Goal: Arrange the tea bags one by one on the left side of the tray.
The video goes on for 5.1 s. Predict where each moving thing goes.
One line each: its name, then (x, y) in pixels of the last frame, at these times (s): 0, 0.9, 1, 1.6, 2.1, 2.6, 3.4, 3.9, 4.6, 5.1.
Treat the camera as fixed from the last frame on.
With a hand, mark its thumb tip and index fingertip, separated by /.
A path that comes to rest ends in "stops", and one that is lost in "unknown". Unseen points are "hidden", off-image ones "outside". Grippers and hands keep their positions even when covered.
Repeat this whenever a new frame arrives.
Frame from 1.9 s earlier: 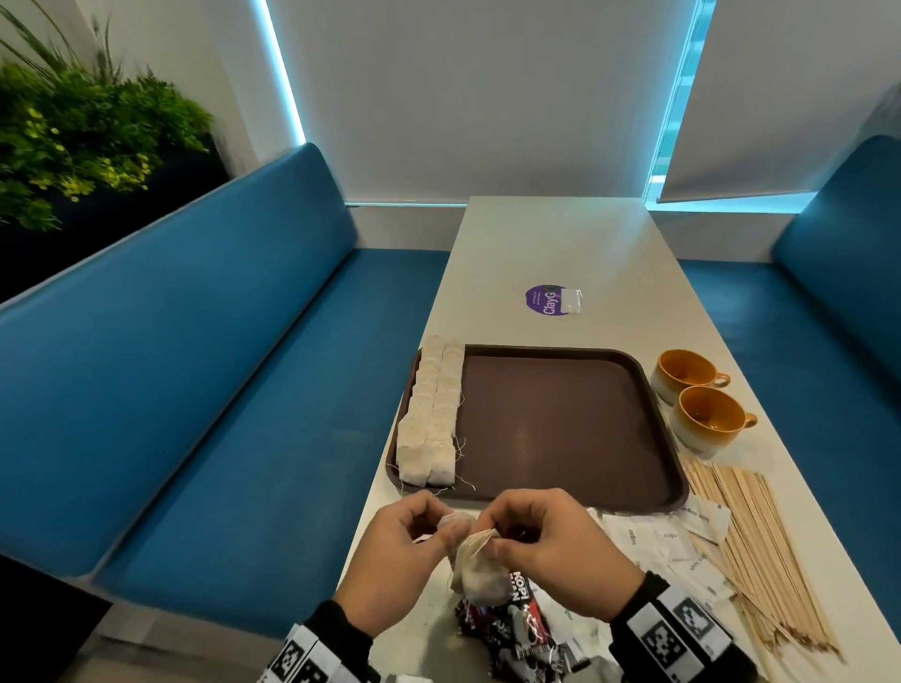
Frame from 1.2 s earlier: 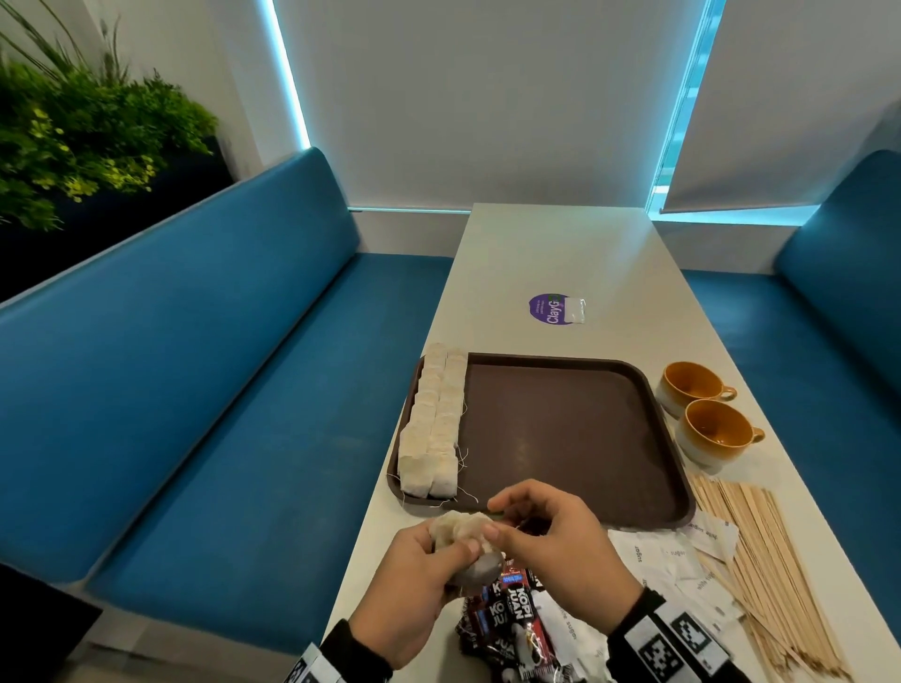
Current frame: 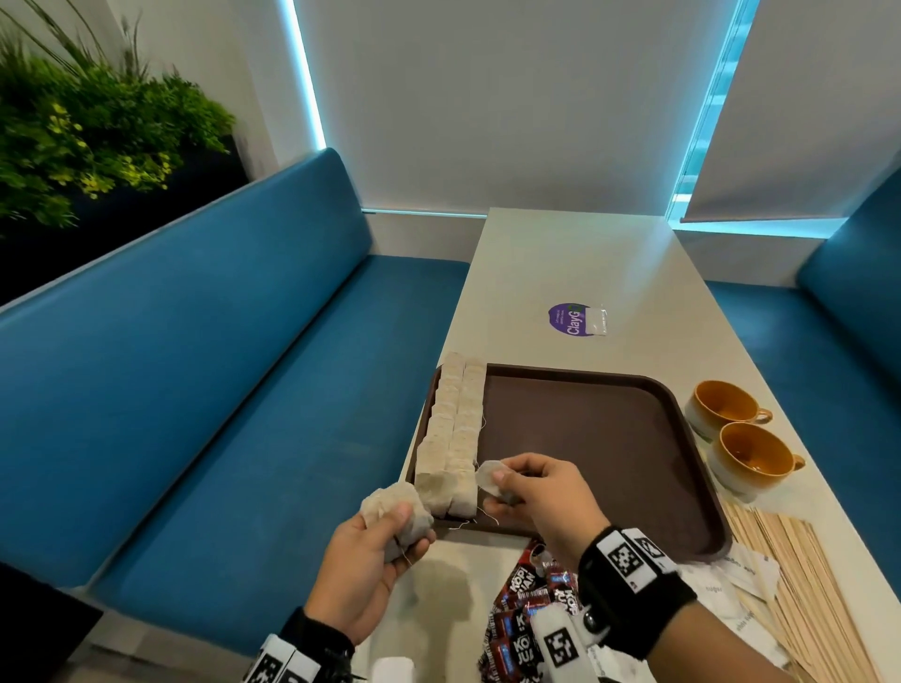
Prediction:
bunch of white tea bags: (396, 514) (415, 528) (415, 528) (423, 526) (416, 515) (386, 514) (415, 530) (422, 527) (403, 505) (412, 511)
white tea bag: (494, 479) (461, 496) (459, 498) (459, 495) hidden hidden hidden hidden hidden hidden
white tea bag: hidden hidden hidden hidden (436, 514) (463, 485) (432, 483) (432, 486) hidden hidden
white tea bag: hidden hidden hidden hidden hidden hidden hidden hidden (424, 506) (456, 494)
left hand: (407, 509)/(417, 507) (425, 527)/(436, 495) (423, 528)/(434, 499) (430, 523)/(434, 528) (445, 524)/(438, 507) (407, 521)/(403, 527) (424, 545)/(437, 528) (430, 536)/(438, 532) (444, 526)/(433, 508) (453, 528)/(447, 518)
right hand: (497, 478)/(492, 480) (462, 515)/(472, 498) (458, 516)/(470, 499) (464, 494)/(480, 485) (437, 495)/(451, 502) (470, 474)/(470, 480) (441, 496)/(442, 481) (433, 471)/(438, 476) (431, 495)/(438, 497) (468, 476)/(472, 486)

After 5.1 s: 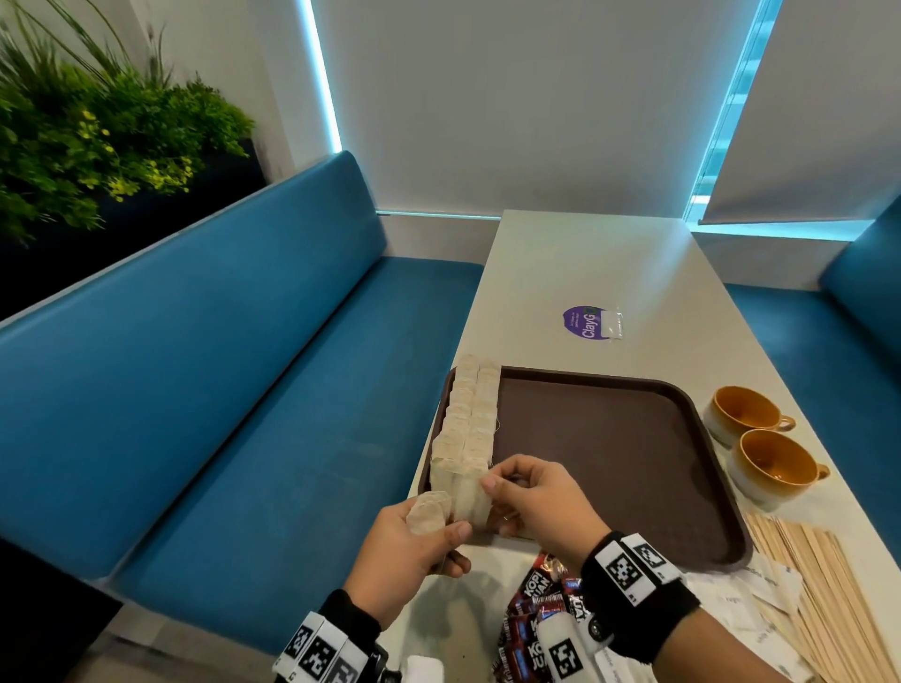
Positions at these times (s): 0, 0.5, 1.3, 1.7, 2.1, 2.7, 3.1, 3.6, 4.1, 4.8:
bunch of white tea bags: (428, 513) (440, 519) (448, 521) (410, 502) (426, 511) (416, 503) (394, 511) (422, 524) (417, 517) (424, 497)
white tea bag: hidden hidden hidden hidden (440, 517) (452, 498) (447, 494) (447, 491) (445, 487) (447, 482)
left hand: (468, 530)/(462, 521) (460, 530)/(471, 528) (459, 536)/(474, 536) (436, 521)/(445, 505) (440, 531)/(458, 510) (437, 513)/(450, 510) (407, 511)/(427, 524) (435, 521)/(454, 516) (432, 516)/(448, 503) (442, 493)/(426, 455)
right hand: (484, 479)/(487, 489) (478, 482)/(485, 490) (480, 525)/(493, 488) (482, 487)/(498, 477) (457, 495)/(467, 493) (458, 486)/(465, 489) (452, 487)/(459, 491) (451, 504)/(460, 486) (442, 508)/(459, 487) (447, 491)/(462, 473)

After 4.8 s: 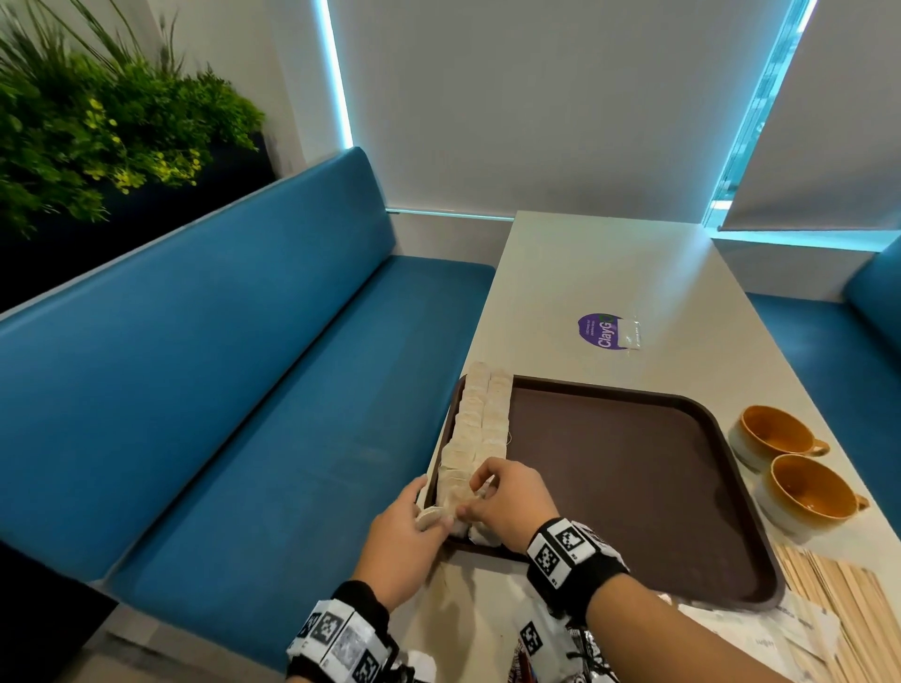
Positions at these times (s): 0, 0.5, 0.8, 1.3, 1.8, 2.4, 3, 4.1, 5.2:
bunch of white tea bags: (431, 517) (425, 497) (416, 511) (469, 540) (426, 528) (451, 544) (424, 516) hidden hidden
white tea bag: hidden hidden hidden (480, 536) (504, 513) (486, 517) (485, 522) hidden (486, 526)
left hand: (450, 513)/(434, 471) (440, 510)/(435, 485) (418, 545)/(436, 525) (497, 573)/(499, 542) (447, 536)/(463, 536) (470, 548)/(489, 551) (428, 536)/(437, 524) (431, 534)/(446, 528) (449, 527)/(440, 473)
right hand: (456, 510)/(471, 491) (499, 515)/(504, 505) (503, 501)/(510, 498) (481, 545)/(494, 523) (505, 519)/(509, 515) (492, 525)/(486, 500) (489, 498)/(499, 498) (459, 509)/(464, 505) (506, 483)/(516, 461)

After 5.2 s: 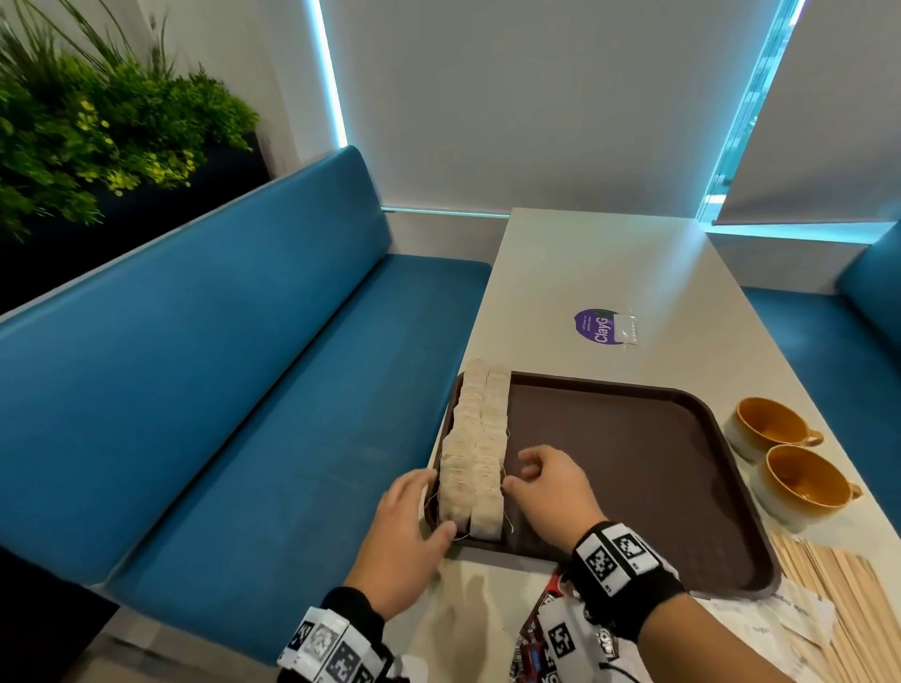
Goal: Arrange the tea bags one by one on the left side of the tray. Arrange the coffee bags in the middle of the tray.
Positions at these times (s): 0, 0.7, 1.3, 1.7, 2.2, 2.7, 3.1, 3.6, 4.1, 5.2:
bunch of red-black coffee sachets: hidden hidden hidden hidden outside outside (547, 676) (542, 658) outside outside
bunch of red-black coffee sachets: hidden hidden hidden hidden (585, 621) (578, 638) (591, 652) (671, 678) outside outside
left hand: (450, 522)/(440, 469) (470, 506)/(450, 433) (470, 502)/(450, 428) (438, 487)/(432, 438) (536, 648)/(544, 621) (555, 669)/(561, 631) outside/(569, 662) outside outside outside
right hand: (505, 478)/(516, 456) (507, 503)/(503, 482) (498, 473)/(495, 459) (541, 484)/(528, 454) (649, 667)/(609, 641) (566, 680)/(589, 654) (583, 673)/(616, 680) outside outside outside

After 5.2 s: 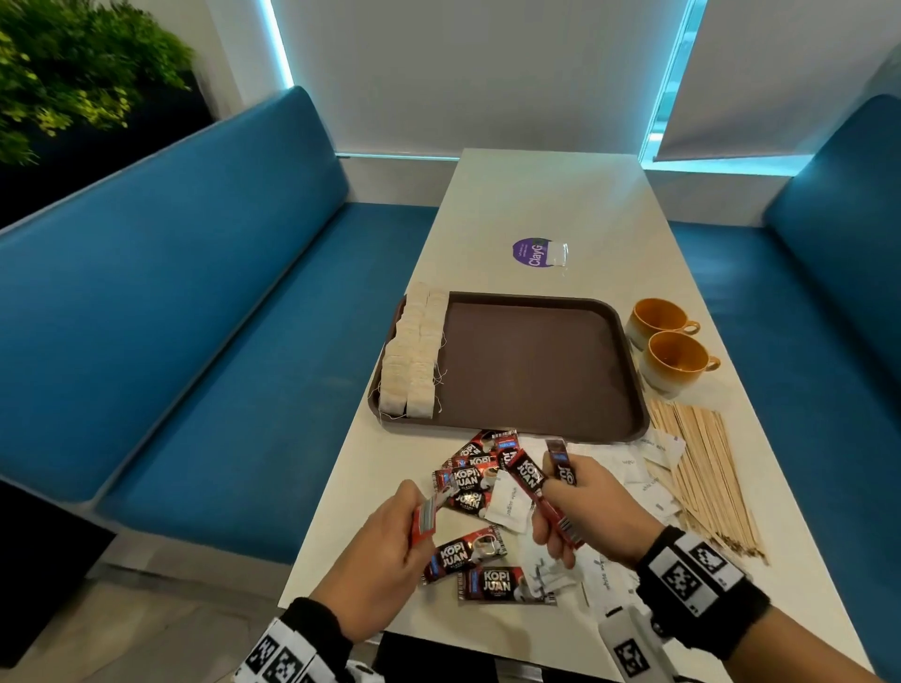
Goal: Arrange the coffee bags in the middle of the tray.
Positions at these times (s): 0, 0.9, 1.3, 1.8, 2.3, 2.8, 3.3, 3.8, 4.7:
bunch of red-black coffee sachets: (425, 518) (435, 538) (420, 493) (409, 463) (482, 454) (466, 475) (465, 441) (456, 455) (431, 498)
bunch of red-black coffee sachets: (546, 482) (492, 580) (486, 534) (560, 428) (531, 419) (505, 440) (510, 437) (548, 411) (476, 457)
left hand: (430, 527)/(418, 532) (428, 534)/(424, 537) (401, 494)/(422, 489) (451, 452)/(421, 477) (478, 450)/(478, 459) (474, 493)/(472, 482) (457, 452)/(464, 431) (457, 460)/(450, 460) (435, 536)/(419, 513)
right hand: (536, 489)/(539, 493) (493, 613)/(498, 563) (485, 543)/(497, 549) (559, 434)/(554, 431) (525, 425)/(536, 437) (495, 448)/(516, 451) (492, 456)/(509, 450) (531, 404)/(522, 411) (494, 472)/(480, 461)

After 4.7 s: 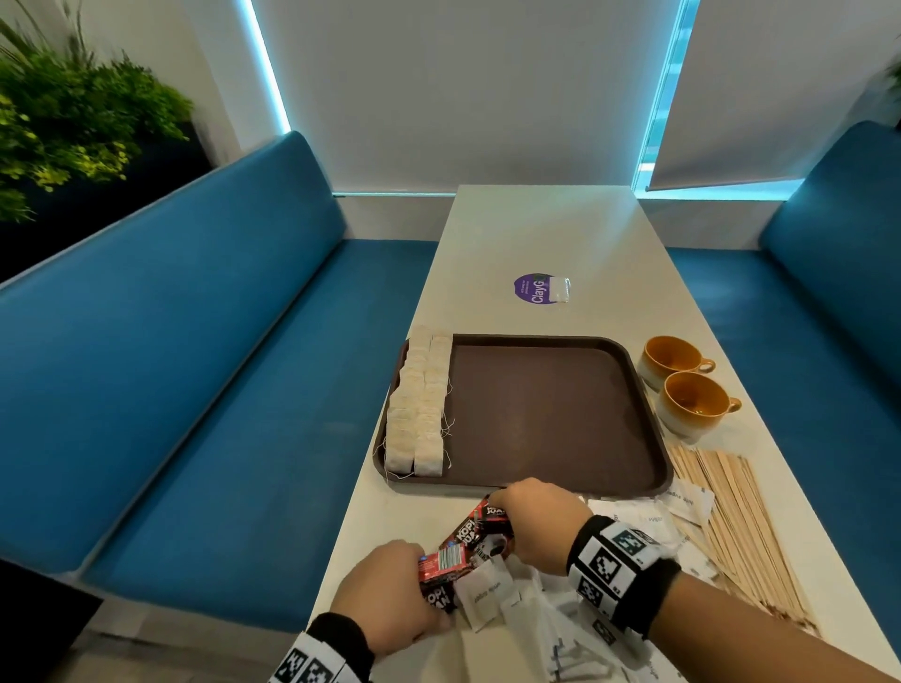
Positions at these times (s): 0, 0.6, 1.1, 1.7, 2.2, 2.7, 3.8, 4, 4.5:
bunch of red-black coffee sachets: (443, 566) (426, 511) (471, 528) (459, 504) (497, 512) (502, 505) (504, 572) (508, 570) (490, 526)
bunch of red-black coffee sachets: (491, 521) (508, 488) (567, 476) (544, 507) (517, 510) hidden hidden hidden hidden
left hand: (451, 619)/(432, 591) (403, 536)/(429, 511) (479, 546)/(461, 533) (467, 532)/(470, 540) (517, 549)/(529, 497) (544, 519)/(544, 510) (545, 572)/(554, 543) (549, 568)/(558, 549) (540, 537)/(534, 508)
right hand: (512, 537)/(495, 524) (489, 514)/(506, 497) (560, 493)/(540, 485) (540, 555)/(514, 503) (524, 561)/(486, 498) (521, 579)/(504, 459) (503, 617)/(457, 461) (502, 645)/(461, 464) (528, 507)/(523, 498)

